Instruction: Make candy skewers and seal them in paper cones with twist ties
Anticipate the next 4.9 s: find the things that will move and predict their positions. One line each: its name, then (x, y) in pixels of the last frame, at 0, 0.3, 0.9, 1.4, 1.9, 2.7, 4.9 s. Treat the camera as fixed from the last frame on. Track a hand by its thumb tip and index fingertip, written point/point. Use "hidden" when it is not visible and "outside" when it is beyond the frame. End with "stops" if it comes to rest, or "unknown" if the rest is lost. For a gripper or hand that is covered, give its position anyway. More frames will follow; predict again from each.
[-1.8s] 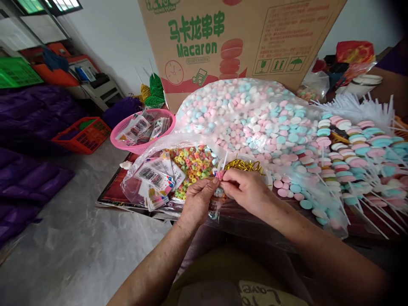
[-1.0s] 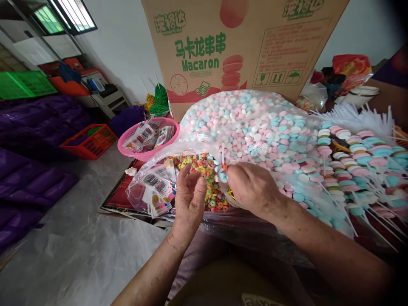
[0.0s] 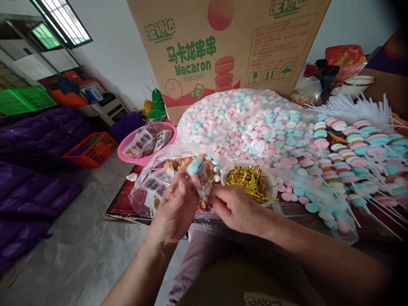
wrapped pastel candy skewer: (200, 177) (208, 162) hidden hidden hidden hidden hidden
clear printed candy wrapper: (155, 186) (155, 186) (155, 186) (155, 186) (158, 186) (168, 188) (252, 214)
left hand: (185, 178)/(200, 170) (216, 182)/(225, 184) (243, 225)/(242, 236) (171, 191)/(173, 190) (166, 189)/(164, 177) (170, 194)/(168, 183) (258, 233)/(258, 217)
right hand: (213, 202)/(216, 212) (211, 190)/(224, 206) unknown

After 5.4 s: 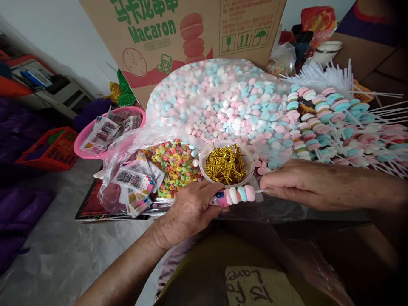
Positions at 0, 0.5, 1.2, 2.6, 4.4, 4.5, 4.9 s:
clear printed candy wrapper: (219, 199) (213, 217) (197, 210) (208, 202) (215, 193) (215, 194) (214, 198)
pink, white and blue candy skewer: (236, 196) (224, 213) (226, 164) (232, 163) (239, 186) stops
left hand: (227, 208)/(227, 191) (235, 240)/(242, 187) (216, 220)/(204, 178) (205, 204)/(200, 210) (198, 198)/(207, 188) (200, 200)/(210, 191) (196, 202)/(193, 219)
right hand: (267, 190)/(286, 201) (252, 200)/(258, 207) (262, 172)/(267, 180) (216, 190)/(220, 196) (277, 179)/(268, 181) (280, 182)/(269, 184) (281, 174)/(269, 179)

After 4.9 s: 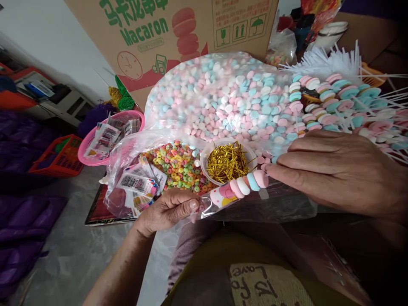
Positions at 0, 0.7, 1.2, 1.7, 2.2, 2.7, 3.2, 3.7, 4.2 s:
clear printed candy wrapper: (215, 200) (217, 198) (215, 209) (214, 216) (213, 222) (217, 205) (209, 195) (202, 187) (202, 202)
pink, white and blue candy skewer: (244, 186) (230, 193) (224, 205) (214, 220) (204, 234) (218, 200) (210, 191) (202, 183) (202, 204)
left hand: (197, 205)/(196, 222) (201, 196)/(206, 191) (230, 234)/(229, 220) (241, 210)/(239, 207) (219, 214)/(220, 228) (222, 211)/(226, 216) (221, 228)/(216, 240) (201, 192)/(202, 195) (204, 182)/(206, 182)
right hand: (283, 172)/(272, 178) (269, 185)/(261, 193) (262, 194)/(261, 201) (242, 196)/(244, 207) (235, 193)/(233, 201) (215, 199)/(226, 214) (225, 224)/(224, 227) (236, 162)/(238, 168) (237, 163)/(240, 171)

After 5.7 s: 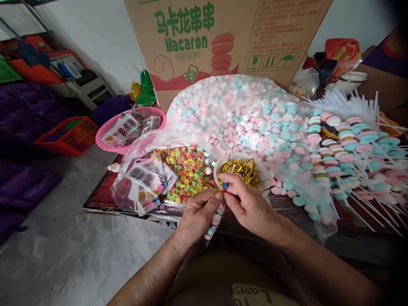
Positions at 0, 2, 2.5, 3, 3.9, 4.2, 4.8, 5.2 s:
clear printed candy wrapper: (217, 216) (204, 177) hidden hidden hidden hidden hidden hidden
pink, white and blue candy skewer: (216, 218) (204, 175) hidden hidden hidden hidden hidden hidden
clear printed candy wrapper: (146, 178) (146, 178) (146, 178) (153, 179) (175, 198) (173, 196) (239, 222) (255, 209)
right hand: (226, 194)/(218, 176) (196, 207)/(207, 235) unknown

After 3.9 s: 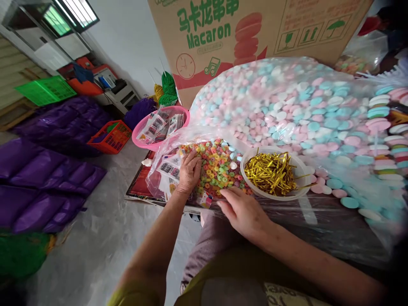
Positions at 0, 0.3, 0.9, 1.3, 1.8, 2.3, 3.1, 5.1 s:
clear printed candy wrapper: (203, 191) (200, 189) (275, 219) (296, 207) (269, 194) (256, 197) (247, 200) (260, 209)
pastel candy skewer with green ring: hidden hidden hidden hidden hidden outside (310, 193) hidden
left hand: (200, 162)/(202, 161) (189, 161)/(196, 156) (266, 220)/(262, 219) (278, 208)/(279, 216) (254, 196)/(263, 191) (252, 200)/(255, 198) (241, 203)/(251, 188) (251, 209)/(263, 201)
right hand: (222, 197)/(218, 195) (216, 190)/(216, 193) (287, 218)/(286, 225) (370, 189)/(372, 206) outside outside (392, 211)/(379, 206) unknown

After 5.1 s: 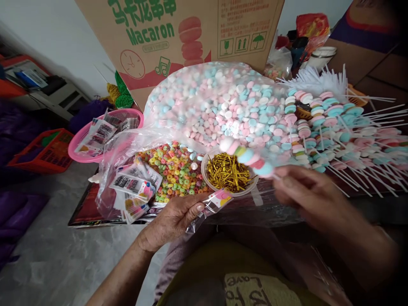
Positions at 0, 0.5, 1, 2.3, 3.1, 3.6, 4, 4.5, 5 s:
clear printed candy wrapper: (210, 207) (216, 202) (204, 197) (211, 198) (207, 195) (211, 197) (212, 198) (216, 208) (207, 202)
pastel candy skewer with green ring: hidden (224, 158) (247, 187) (256, 188) (253, 188) (254, 195) (250, 200) (229, 202) (206, 205)
left hand: (203, 208)/(214, 198) (204, 209)/(203, 211) (188, 205)/(196, 197) (190, 205)/(200, 196) (188, 202)/(197, 195) (193, 201)/(198, 195) (193, 201)/(198, 194) (217, 222)/(223, 201) (226, 208)/(218, 207)

